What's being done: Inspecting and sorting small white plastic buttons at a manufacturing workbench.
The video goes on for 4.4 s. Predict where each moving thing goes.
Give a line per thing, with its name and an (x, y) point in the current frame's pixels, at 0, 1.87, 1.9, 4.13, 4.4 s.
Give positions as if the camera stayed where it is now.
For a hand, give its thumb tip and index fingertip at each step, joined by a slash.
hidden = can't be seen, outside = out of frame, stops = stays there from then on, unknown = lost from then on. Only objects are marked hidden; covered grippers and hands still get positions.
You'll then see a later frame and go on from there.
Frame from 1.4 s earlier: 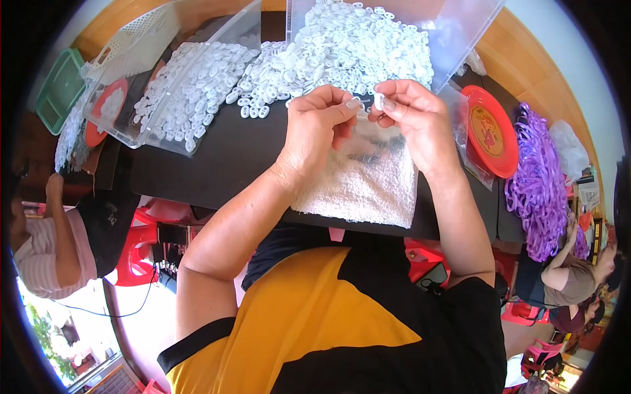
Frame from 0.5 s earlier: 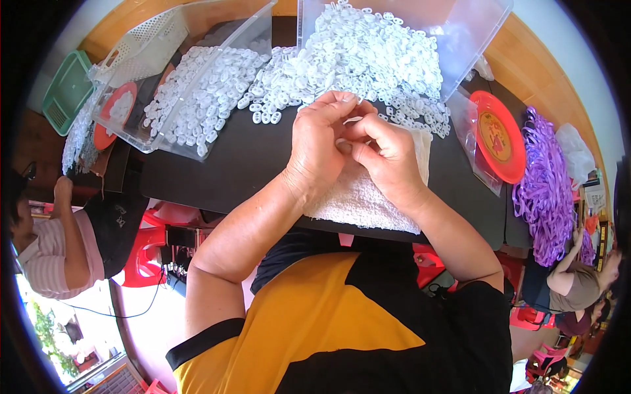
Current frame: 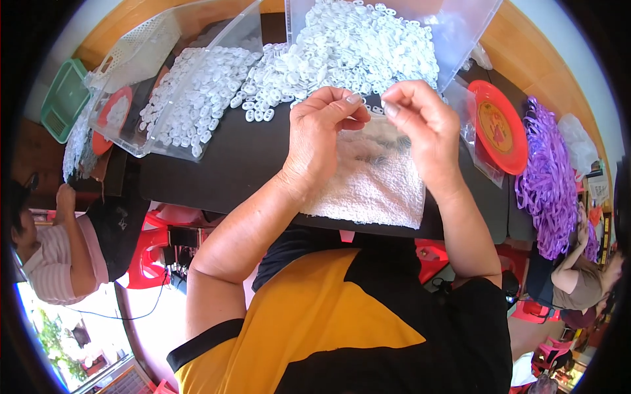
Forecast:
left hand: (351, 95)/(358, 103) (366, 110)/(367, 118) (366, 110)/(367, 118) (367, 107)/(367, 114) (363, 105)/(364, 111)
right hand: (389, 106)/(389, 100) (391, 97)/(380, 86) (391, 97)/(380, 86) (384, 102)/(374, 99) (382, 101)/(373, 106)

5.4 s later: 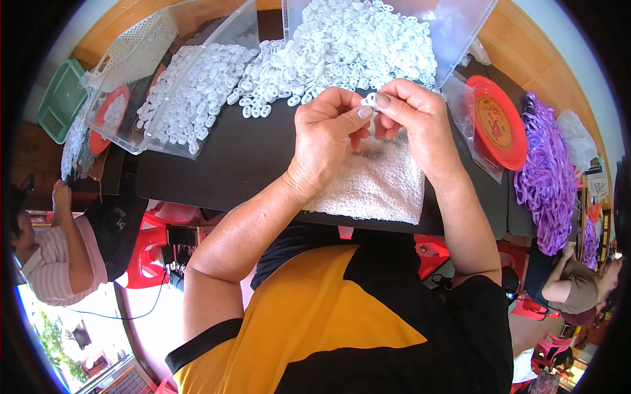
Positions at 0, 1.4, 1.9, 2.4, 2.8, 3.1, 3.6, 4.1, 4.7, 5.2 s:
white oval plastic button: (370, 100) (376, 116) (370, 119) (368, 114) (207, 44) hidden hidden hidden hidden hidden
left hand: (367, 108)/(365, 109) (387, 130)/(377, 109) (387, 133)/(375, 114) (385, 128)/(372, 112) (204, 45)/(193, 29) (155, 30)/(143, 23) (349, 128)/(345, 121) (369, 105)/(369, 115) (357, 101)/(355, 96) (360, 103)/(358, 99)
right hand: (379, 97)/(375, 105) (386, 105)/(383, 123) (383, 108)/(379, 125) (380, 106)/(374, 121) (429, 73)/(414, 84) (435, 71)/(419, 82) (401, 84)/(392, 96) (384, 114)/(374, 103) (383, 106)/(382, 102) (386, 96)/(387, 96)

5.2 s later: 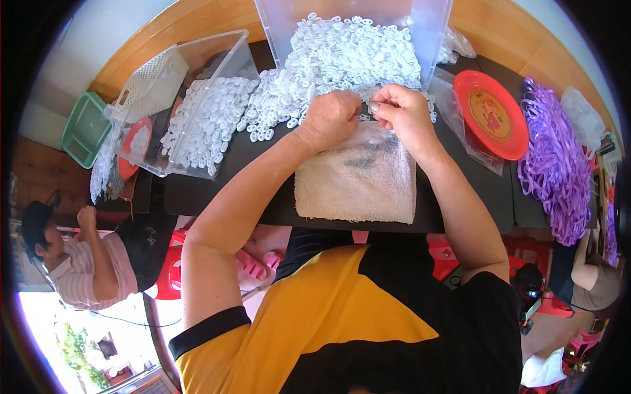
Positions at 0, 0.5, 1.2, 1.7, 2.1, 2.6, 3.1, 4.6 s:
left hand: (353, 117)/(351, 114) (351, 118)/(350, 113) (353, 114)/(352, 109) (345, 111)/(346, 106) (362, 118)/(359, 115) (359, 114)/(355, 107) (363, 129)/(357, 120) (351, 117)/(351, 119)
right hand: (372, 107)/(373, 107) (374, 105)/(373, 104) (365, 105)/(364, 104) (378, 94)/(376, 93) (382, 95)/(379, 96) (373, 97)/(371, 95) (372, 112)/(370, 110) (359, 114)/(359, 109)

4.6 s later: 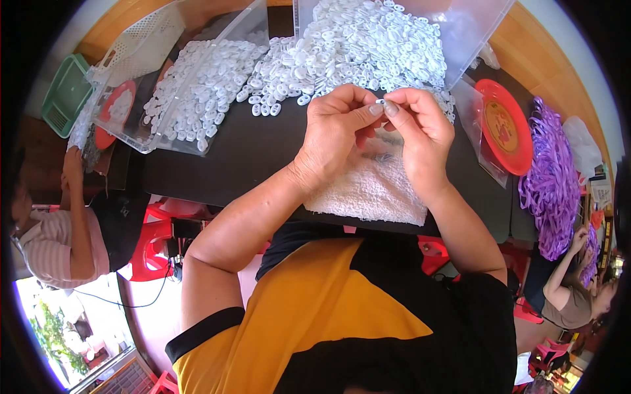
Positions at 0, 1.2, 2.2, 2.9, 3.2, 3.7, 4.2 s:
left hand: (380, 105)/(378, 107) (377, 108)/(373, 112) (395, 133)/(389, 126) (370, 96)/(367, 102) stops
right hand: (391, 104)/(390, 98) (387, 105)/(384, 104) (343, 48)/(340, 48) (416, 112)/(408, 108) (423, 117)/(417, 110) (411, 131)/(410, 129) (417, 128)/(410, 123)

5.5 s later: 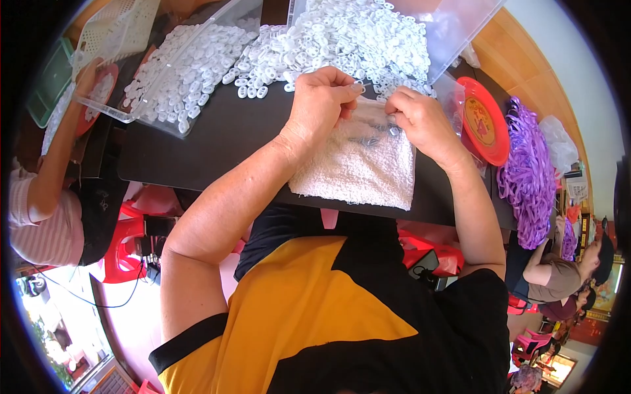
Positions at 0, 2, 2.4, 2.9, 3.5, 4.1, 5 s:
white oval plastic button: (391, 119) (384, 91) (384, 88) (384, 89) (379, 92) (382, 115) (379, 121)
right hand: (398, 115)/(394, 111) (385, 94)/(383, 95) (390, 88)/(385, 89) (390, 89)/(385, 90) (387, 91)/(382, 95) (391, 104)/(387, 112) (387, 113)/(385, 126)

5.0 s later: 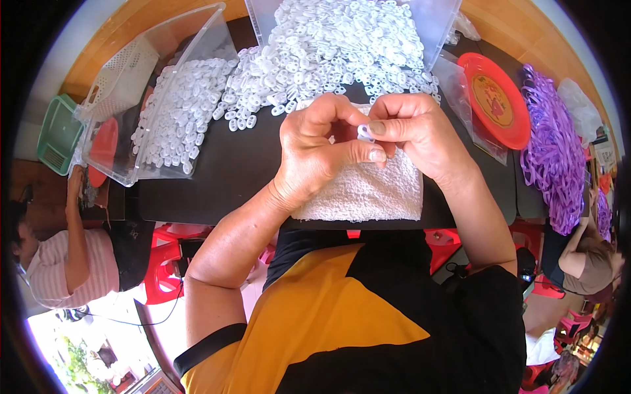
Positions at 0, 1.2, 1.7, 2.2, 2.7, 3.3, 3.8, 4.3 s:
white oval plastic button: (366, 132) (356, 135) (362, 122) (358, 117) (359, 122) (368, 112) (366, 116) (373, 103)
left hand: (381, 152)/(361, 129) (377, 148)/(354, 129) (376, 140)/(357, 115) (373, 133)/(352, 114) (369, 135)/(353, 120) (369, 130)/(360, 105) (368, 131)/(360, 113) (370, 129)/(360, 102)
right hand: (372, 123)/(374, 136) (365, 124)/(369, 139) (376, 106)/(370, 121) (372, 110)/(369, 122) (368, 118)/(370, 131) (378, 108)/(381, 119) (374, 108)/(374, 117) (382, 97)/(379, 109)

